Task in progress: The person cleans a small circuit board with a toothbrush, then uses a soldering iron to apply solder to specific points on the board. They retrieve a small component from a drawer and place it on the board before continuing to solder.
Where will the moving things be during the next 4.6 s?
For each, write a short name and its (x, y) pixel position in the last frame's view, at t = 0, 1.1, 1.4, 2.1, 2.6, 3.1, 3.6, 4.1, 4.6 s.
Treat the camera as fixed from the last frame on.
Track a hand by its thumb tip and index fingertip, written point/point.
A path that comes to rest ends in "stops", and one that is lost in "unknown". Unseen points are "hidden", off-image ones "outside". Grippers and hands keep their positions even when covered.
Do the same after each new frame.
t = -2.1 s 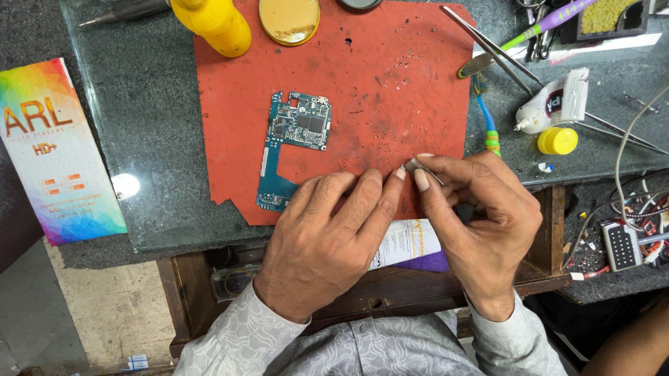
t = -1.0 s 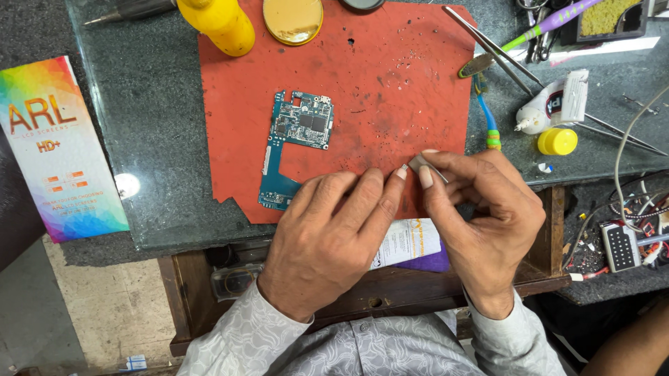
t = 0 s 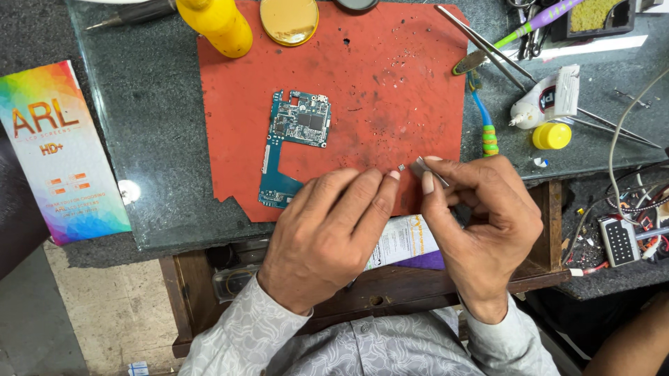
small flat metal blade: (423, 168) (418, 170) (418, 170) (419, 169) (418, 169) (427, 168) (446, 160) (433, 160) outside
left hand: (379, 203)/(388, 174) (385, 202)/(394, 170) (386, 202)/(395, 170) (385, 204)/(395, 170) (386, 202)/(396, 171) (382, 209)/(390, 177) (384, 207)/(386, 187) (386, 210)/(374, 208) (318, 235)/(301, 216)
right hand: (428, 178)/(435, 161) (425, 179)/(431, 161) (424, 178)/(429, 161) (424, 177)/(431, 163) (423, 177)/(430, 162) (436, 176)/(440, 163) (451, 173)/(448, 166) (437, 174)/(445, 157) outside

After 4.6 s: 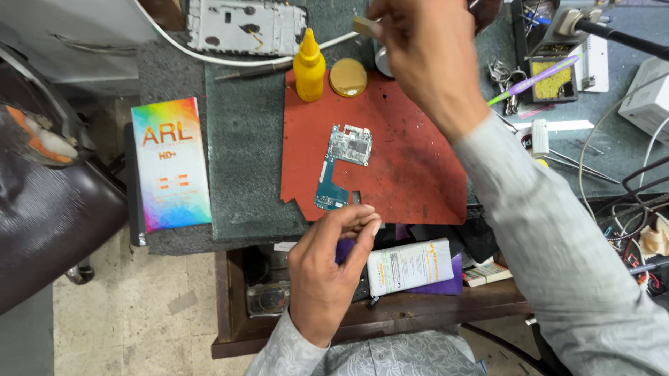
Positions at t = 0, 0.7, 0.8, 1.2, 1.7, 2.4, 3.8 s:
small flat metal blade: (367, 27) (357, 39) (364, 25) stops
left hand: (376, 226)/(365, 210) (366, 232)/(363, 215) (371, 226)/(370, 211) (414, 190)/(416, 179) (437, 242)/(432, 201) (421, 330)/(423, 259) (387, 330)/(427, 315)
right hand: (389, 21)/(379, 13) (389, 14)/(374, 6) (413, 31)/(407, 21) (532, 160)/(532, 143) (452, 250)/(449, 223) (407, 291)/(402, 275) (404, 297)/(397, 264)

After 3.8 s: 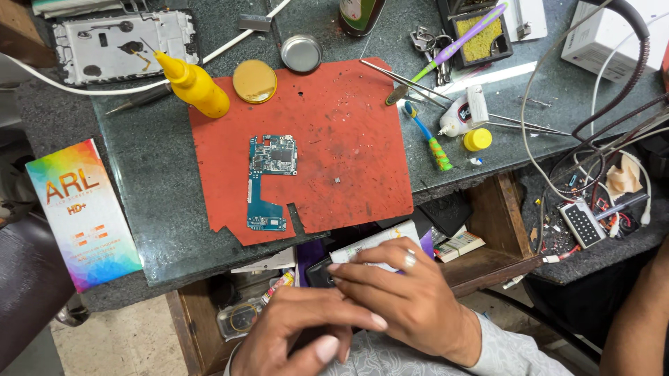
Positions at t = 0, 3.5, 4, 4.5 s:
left hand: (332, 351)/(371, 326) outside (302, 181)/(294, 145) (277, 182)/(269, 125)
right hand: (352, 308)/(340, 276) outside (430, 140)/(435, 119) (517, 129)/(532, 116)

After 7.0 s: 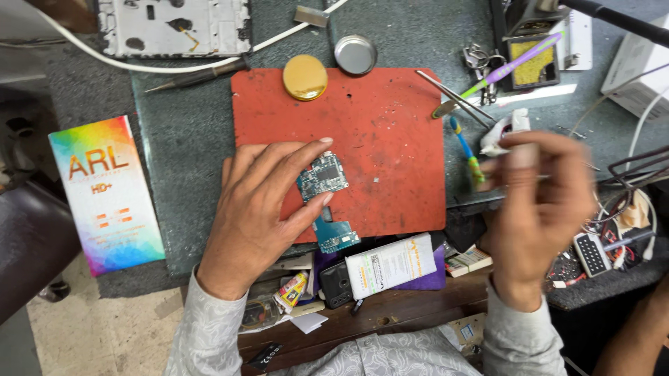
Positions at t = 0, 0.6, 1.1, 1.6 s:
black soldering iron: (612, 17) (637, 14) outside (641, 119)
left hand: (328, 203)/(325, 141) (332, 198)/(332, 139) (330, 198)/(331, 143) (348, 173)/(346, 121)
right hand: (518, 148)/(509, 146) (625, 45)/(647, 12) (668, 10)/(645, 18) (628, 91)/(613, 89)

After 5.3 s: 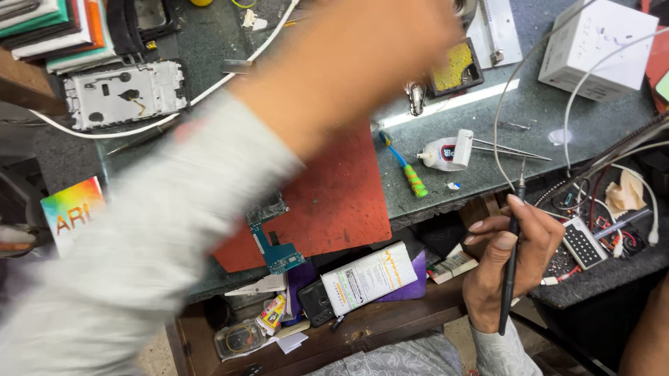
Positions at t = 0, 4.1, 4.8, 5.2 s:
blue phone circuit board: (269, 220) (269, 220) (264, 212) (269, 205)
black soldering iron: (513, 245) (480, 259) (368, 162) (400, 177)
right hand: (507, 235)/(514, 202) (457, 219)/(465, 201) (336, 143)/(331, 117) (360, 151)/(364, 148)

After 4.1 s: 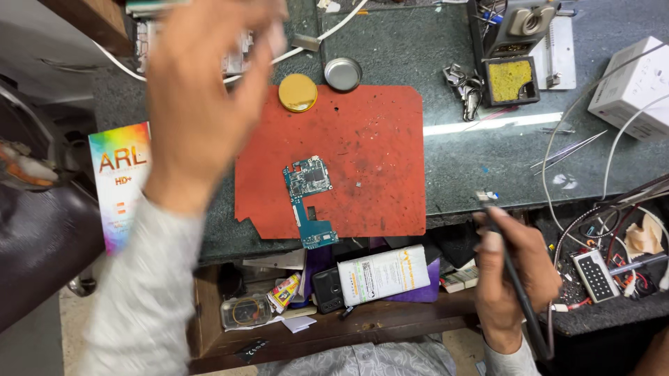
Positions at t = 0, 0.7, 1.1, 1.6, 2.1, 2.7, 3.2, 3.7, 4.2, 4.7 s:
small flat metal blade: (305, 43) (305, 43) (305, 43) (296, 66) hidden hidden hidden hidden hidden hidden
black soldering iron: (511, 272) (419, 159) (444, 179) (444, 177) (450, 171) (451, 173) (449, 170) (451, 168) (433, 180) (410, 180)
round tin of yellow flux: (298, 93) (298, 93) (298, 93) (298, 93) (298, 93) (298, 93) (298, 93) (298, 93) (298, 93) (289, 120)
right hand: (493, 230)/(503, 213) (391, 136)/(389, 111) (409, 149)/(412, 146) (408, 148)/(409, 141) (413, 143)/(414, 134) (413, 142)/(413, 133) (411, 141)/(413, 132) (412, 139)/(413, 127) (393, 152)/(391, 139) (365, 152)/(366, 138)

